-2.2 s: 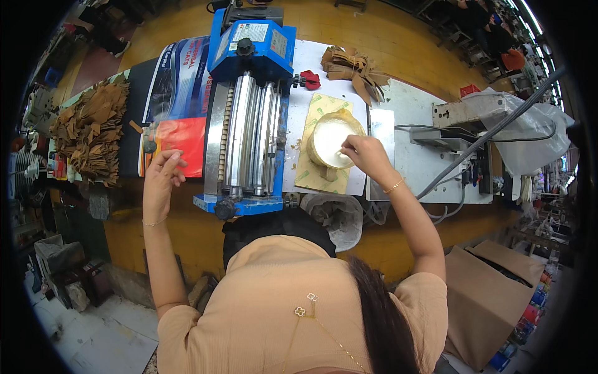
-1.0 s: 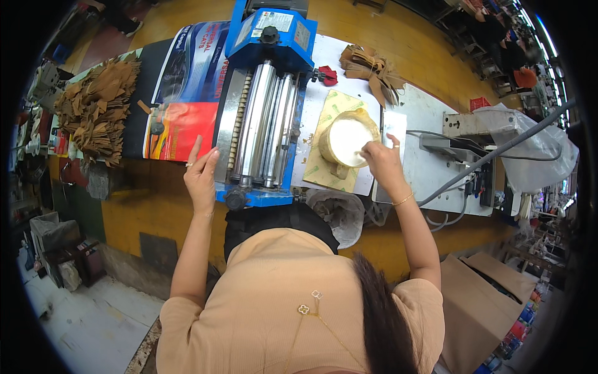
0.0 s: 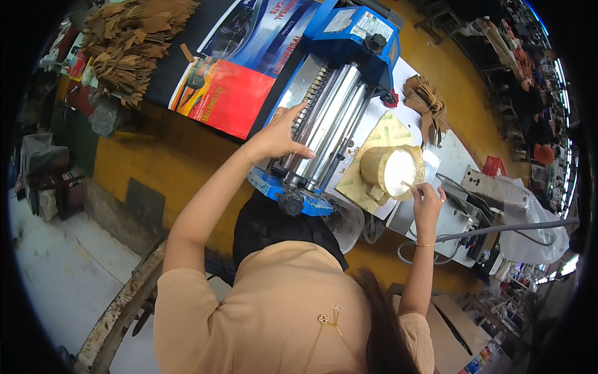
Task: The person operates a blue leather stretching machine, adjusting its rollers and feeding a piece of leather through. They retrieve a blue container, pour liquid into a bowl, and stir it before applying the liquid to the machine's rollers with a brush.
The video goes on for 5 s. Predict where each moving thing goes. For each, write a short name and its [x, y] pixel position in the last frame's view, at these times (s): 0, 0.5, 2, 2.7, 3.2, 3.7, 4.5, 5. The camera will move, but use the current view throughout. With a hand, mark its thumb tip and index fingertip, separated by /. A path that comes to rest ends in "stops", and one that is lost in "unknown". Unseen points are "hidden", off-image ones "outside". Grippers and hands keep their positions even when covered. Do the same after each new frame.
thin wooden stirring stick: [407, 185] [399, 190] [403, 192] [397, 196] [390, 191] [393, 191] stops
left hand: [313, 159]/[303, 105] [314, 136]/[313, 104] [275, 134]/[272, 112] [236, 147]/[240, 125] [241, 145]/[241, 124] [250, 145]/[249, 124] [255, 143]/[255, 125] [258, 141]/[260, 124]
right hand: [413, 190]/[416, 192] [406, 192]/[409, 194] [407, 195]/[410, 195] [395, 192]/[398, 195] [398, 188]/[394, 188] [398, 190]/[389, 180] [411, 190]/[400, 186] [410, 190]/[398, 189]

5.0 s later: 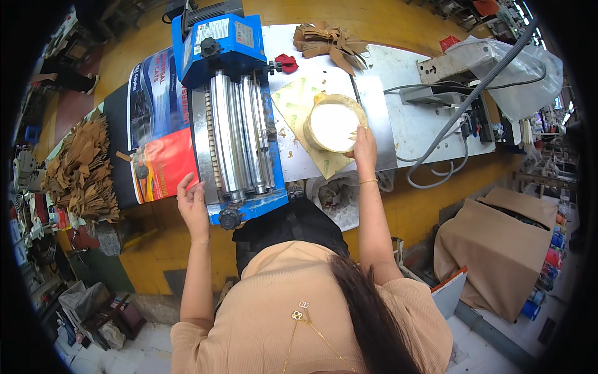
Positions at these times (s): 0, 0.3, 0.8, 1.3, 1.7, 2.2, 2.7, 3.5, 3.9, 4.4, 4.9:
yellowish pitcher of white glue: [335, 124] [334, 125] [326, 126] [311, 129] [309, 132] [313, 139] [314, 153] [313, 154] [310, 153] [306, 152] [304, 155]
thin wooden stirring stick: [353, 136] [353, 138] [349, 129] [336, 123] [335, 126] [338, 132] [341, 147] [341, 148] [338, 145] [335, 144] [332, 146]
left hand: [199, 186]/[192, 173] [198, 187]/[193, 174] [196, 188]/[192, 177] [198, 188]/[192, 179] [201, 188]/[195, 178] [204, 187]/[200, 178] [205, 188]/[201, 177] stops
right hand: [361, 126]/[353, 133] [361, 130]/[354, 133] [354, 119]/[349, 113] [337, 112]/[331, 106] [335, 112]/[329, 106] [338, 118]/[333, 112] [342, 134]/[337, 126] [341, 135]/[338, 124] [340, 133]/[336, 124] [336, 130]/[332, 122] [333, 132]/[329, 122]

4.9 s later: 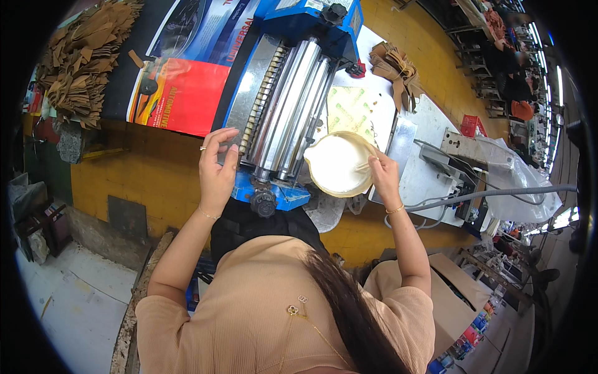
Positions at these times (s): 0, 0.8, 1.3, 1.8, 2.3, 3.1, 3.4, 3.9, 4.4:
yellowish pitcher of white glue: [340, 164] [337, 163] [337, 162] [336, 162] [335, 161] [334, 158] [334, 159] [336, 158] [340, 151]

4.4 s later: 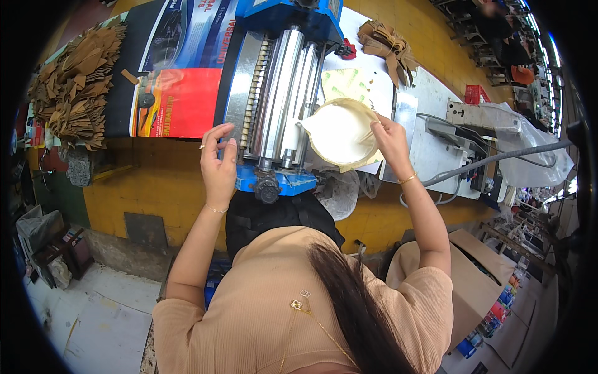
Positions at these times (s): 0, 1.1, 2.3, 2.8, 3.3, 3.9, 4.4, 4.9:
yellowish pitcher of white glue: [342, 133] [347, 102] stops
thin wooden stirring stick: [366, 137] [371, 109] stops
right hand: [374, 123]/[370, 112] [379, 94]/[374, 87] [375, 99]/[371, 90] [376, 98]/[371, 90] stops

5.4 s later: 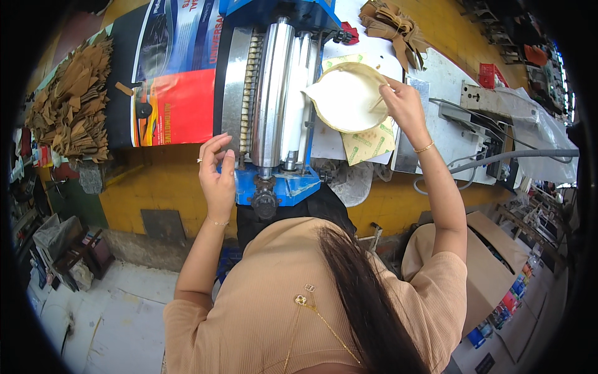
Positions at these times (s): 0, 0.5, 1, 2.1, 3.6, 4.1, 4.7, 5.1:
yellowish pitcher of white glue: [349, 97] [349, 99] [348, 99] [347, 102] [347, 105] [347, 106] [341, 113] [341, 118]
thin wooden stirring stick: [376, 105] [375, 106] [374, 107] [373, 109] [373, 112] [372, 114] [366, 121] [363, 128]
right hand: [383, 86]/[378, 77] [383, 87]/[378, 79] [382, 88]/[378, 81] [380, 91]/[375, 82] [380, 93]/[376, 84] [378, 94]/[373, 85] [373, 105]/[371, 95] [369, 112]/[368, 101]

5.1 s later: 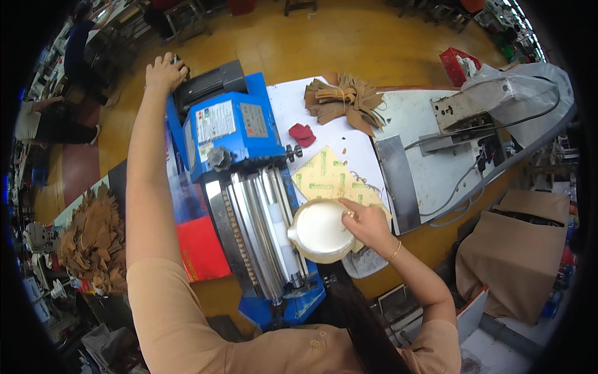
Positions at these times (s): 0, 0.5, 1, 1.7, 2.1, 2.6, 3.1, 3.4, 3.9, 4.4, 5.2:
yellowish pitcher of white glue: [323, 230] [325, 231] [324, 232] [324, 227] [323, 219] [325, 213] stops
thin wooden stirring stick: [346, 229] hidden hidden [346, 226] [346, 219] [348, 213] [348, 210] stops
left hand: [181, 70]/[180, 63] [184, 70]/[181, 69] [190, 66]/[178, 64] [185, 73]/[185, 46] [169, 261]/[149, 241] [238, 295]/[217, 279] [237, 294]/[217, 278] [238, 294]/[219, 279] stops
right hand: [345, 214]/[342, 200] [345, 219]/[343, 202] [347, 218]/[344, 202] [345, 213]/[343, 199] [346, 205]/[342, 193] [344, 196]/[342, 184] [342, 194]/[344, 186] [343, 194]/[344, 186] [343, 194]/[344, 184] [341, 193]/[343, 185] [339, 191]/[339, 182]

